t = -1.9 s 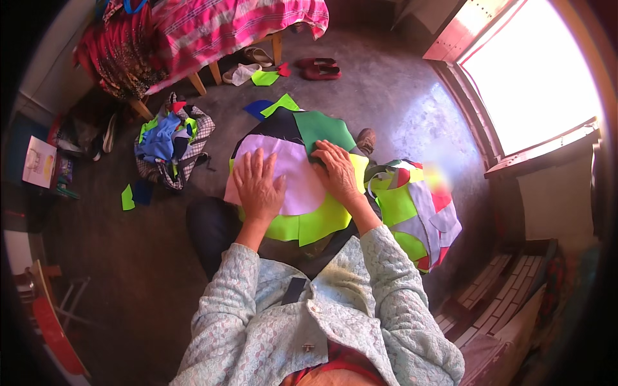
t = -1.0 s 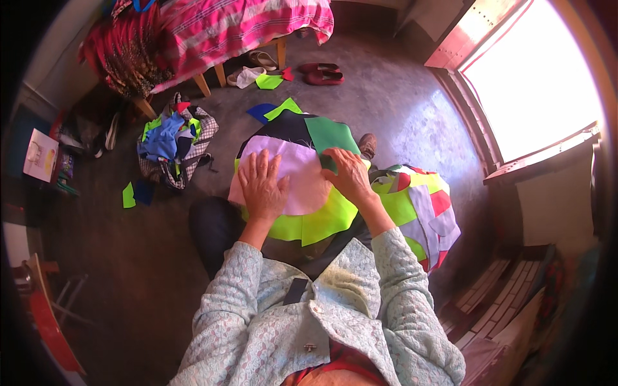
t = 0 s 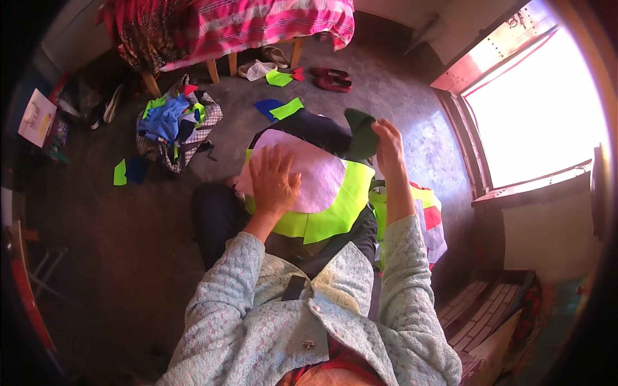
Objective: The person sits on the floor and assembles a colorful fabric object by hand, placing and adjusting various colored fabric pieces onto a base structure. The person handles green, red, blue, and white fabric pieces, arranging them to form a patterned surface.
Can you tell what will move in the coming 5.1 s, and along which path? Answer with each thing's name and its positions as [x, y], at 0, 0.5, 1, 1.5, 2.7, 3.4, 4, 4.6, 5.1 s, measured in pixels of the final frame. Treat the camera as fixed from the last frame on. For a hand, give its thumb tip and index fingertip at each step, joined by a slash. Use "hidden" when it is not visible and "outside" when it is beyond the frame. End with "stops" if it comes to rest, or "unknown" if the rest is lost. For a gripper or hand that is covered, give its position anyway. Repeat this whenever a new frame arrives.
dark green fabric piece: [361, 135] [326, 143] [334, 144] [337, 145] [353, 149] stops
gray leaf-shaped fabric piece: [436, 236] [436, 236] [436, 236] [436, 236] [436, 236] [440, 235] [395, 153] [302, 131] [296, 131]
left hand: [297, 174]/[291, 152] [295, 175]/[288, 152] [294, 175]/[288, 152] [290, 175]/[285, 152] [279, 171]/[278, 149] unknown
right hand: [375, 123]/[370, 125] [357, 139]/[355, 141] [366, 145]/[367, 139] [354, 149]/[369, 128] [412, 247]/[429, 239] [432, 238]/[432, 238] [419, 146]/[410, 140] [334, 116]/[324, 117] [313, 136]/[321, 112]

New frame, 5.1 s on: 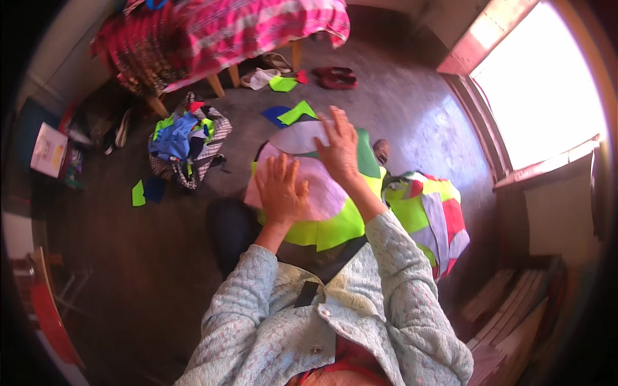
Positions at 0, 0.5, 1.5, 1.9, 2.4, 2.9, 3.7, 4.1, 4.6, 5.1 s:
gray half-oval fabric piece: [460, 242] [460, 242] [458, 241] [467, 240] [450, 206] [344, 184] [344, 184] [351, 192] [353, 194] [379, 209]
left hand: [303, 181]/[294, 160] [296, 178]/[287, 158] [284, 180]/[280, 159] [287, 180]/[282, 160] [298, 181]/[290, 160] stops
right hand: [317, 140]/[320, 115] [294, 160]/[298, 135] [445, 244]/[454, 243] [463, 245]/[461, 244] [463, 214]/[459, 204] [333, 228]/[341, 201] [358, 183]/[367, 183] [367, 191]/[370, 195] [367, 192]/[369, 195] [397, 197]/[399, 200]

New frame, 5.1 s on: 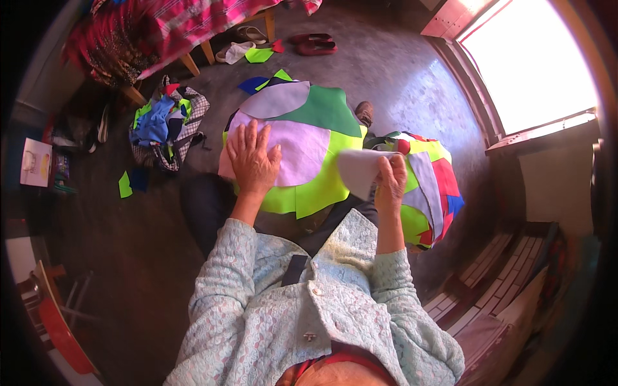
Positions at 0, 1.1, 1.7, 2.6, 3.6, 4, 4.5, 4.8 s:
gray half-oval fabric piece: [363, 171] [338, 152] [344, 145] [338, 154] stops
red fabric piece: [445, 179] [445, 179] [445, 179] [445, 179] [442, 181] [462, 189] [350, 194] [302, 229]
left hand: [277, 148]/[266, 127] [277, 147]/[267, 127] [275, 149]/[265, 127] [265, 145]/[258, 125] [259, 148]/[252, 128] [263, 149]/[257, 128] [284, 166]/[272, 143] [284, 211]/[302, 206]
right hand: [383, 158]/[384, 161] [327, 180]/[325, 171] [311, 168]/[317, 141] [391, 176]/[402, 162] [444, 186]/[445, 192] [460, 191]/[460, 194] [379, 199]/[376, 194] [327, 223]/[327, 220]

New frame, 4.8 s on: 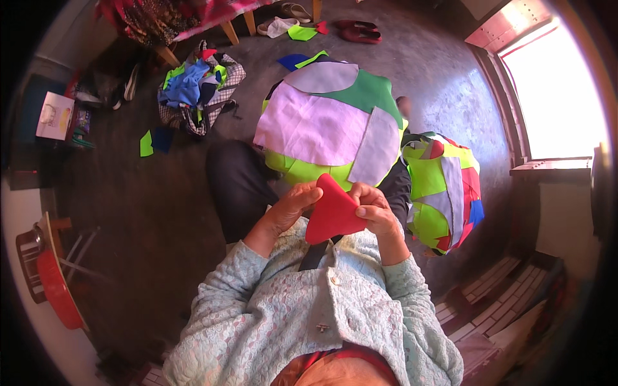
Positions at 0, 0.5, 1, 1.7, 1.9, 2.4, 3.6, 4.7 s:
red fabric piece: [333, 211] [309, 190] [335, 148] [327, 160] [330, 157] [334, 181] [325, 172] [338, 174]
left hand: [318, 190]/[335, 188] [306, 183]/[309, 167] [315, 154]/[318, 150] [305, 170]/[292, 154] [330, 192]/[318, 163] [318, 187]/[321, 180] [295, 165]/[291, 148] [332, 169]/[326, 138]
right hand: [360, 210]/[358, 207] [332, 206]/[331, 184] [375, 152]/[366, 137] [346, 178]/[343, 171] [343, 175]/[343, 166] [359, 178]/[362, 172] [367, 171]/[366, 157] [376, 182]/[393, 157]

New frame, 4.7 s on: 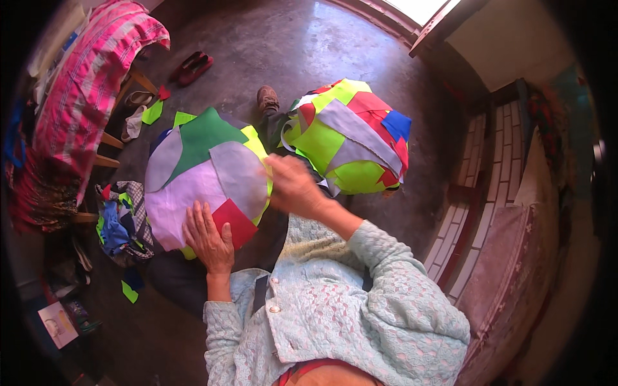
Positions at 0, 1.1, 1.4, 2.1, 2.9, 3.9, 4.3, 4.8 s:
blue fabric piece: [396, 125] [411, 111] [332, 123] [186, 236] [181, 226] [176, 226] stops
left hand: [227, 222]/[204, 204] [228, 222]/[206, 205] [232, 224]/[205, 207] [192, 235]/[189, 222] [180, 235]/[165, 222] [174, 237]/[148, 232] [184, 229]/[163, 215] [184, 231]/[164, 216]
right hand: [270, 197]/[259, 169] [424, 110]/[418, 107] [366, 112]/[348, 105] [267, 211]/[250, 217] [280, 205]/[273, 207] [272, 209]/[266, 212] [271, 209]/[264, 212] [344, 177]/[343, 173]

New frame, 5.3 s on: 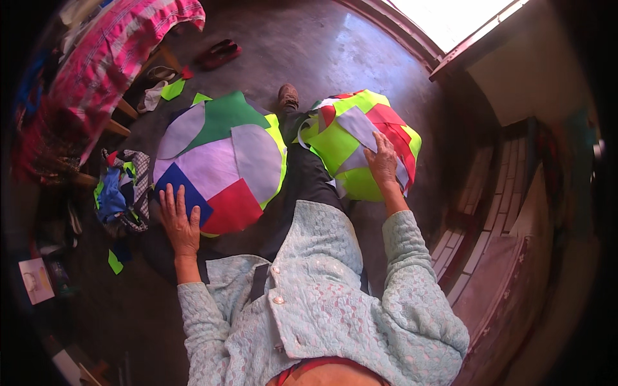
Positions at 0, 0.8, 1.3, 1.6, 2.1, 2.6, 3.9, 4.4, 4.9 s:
long gray fabric strip: [364, 133] [386, 137] [290, 191] [253, 235] [239, 232] [223, 225] [188, 143] [190, 133] [182, 137]
left hand: [197, 206]/[181, 186] [198, 207]/[178, 188] [256, 221]/[224, 184] [262, 236]/[257, 188] [232, 214]/[243, 205] [217, 219]/[218, 210] [164, 156]/[155, 144] [161, 160]/[150, 150] [180, 170]/[173, 161]
right hand: [367, 150]/[375, 134] [401, 134]/[398, 132] [322, 160]/[304, 158] [275, 194]/[258, 198] [297, 194]/[271, 186] [286, 236]/[265, 224] [245, 101]/[241, 91] [251, 95]/[250, 84] [224, 140]/[219, 116]

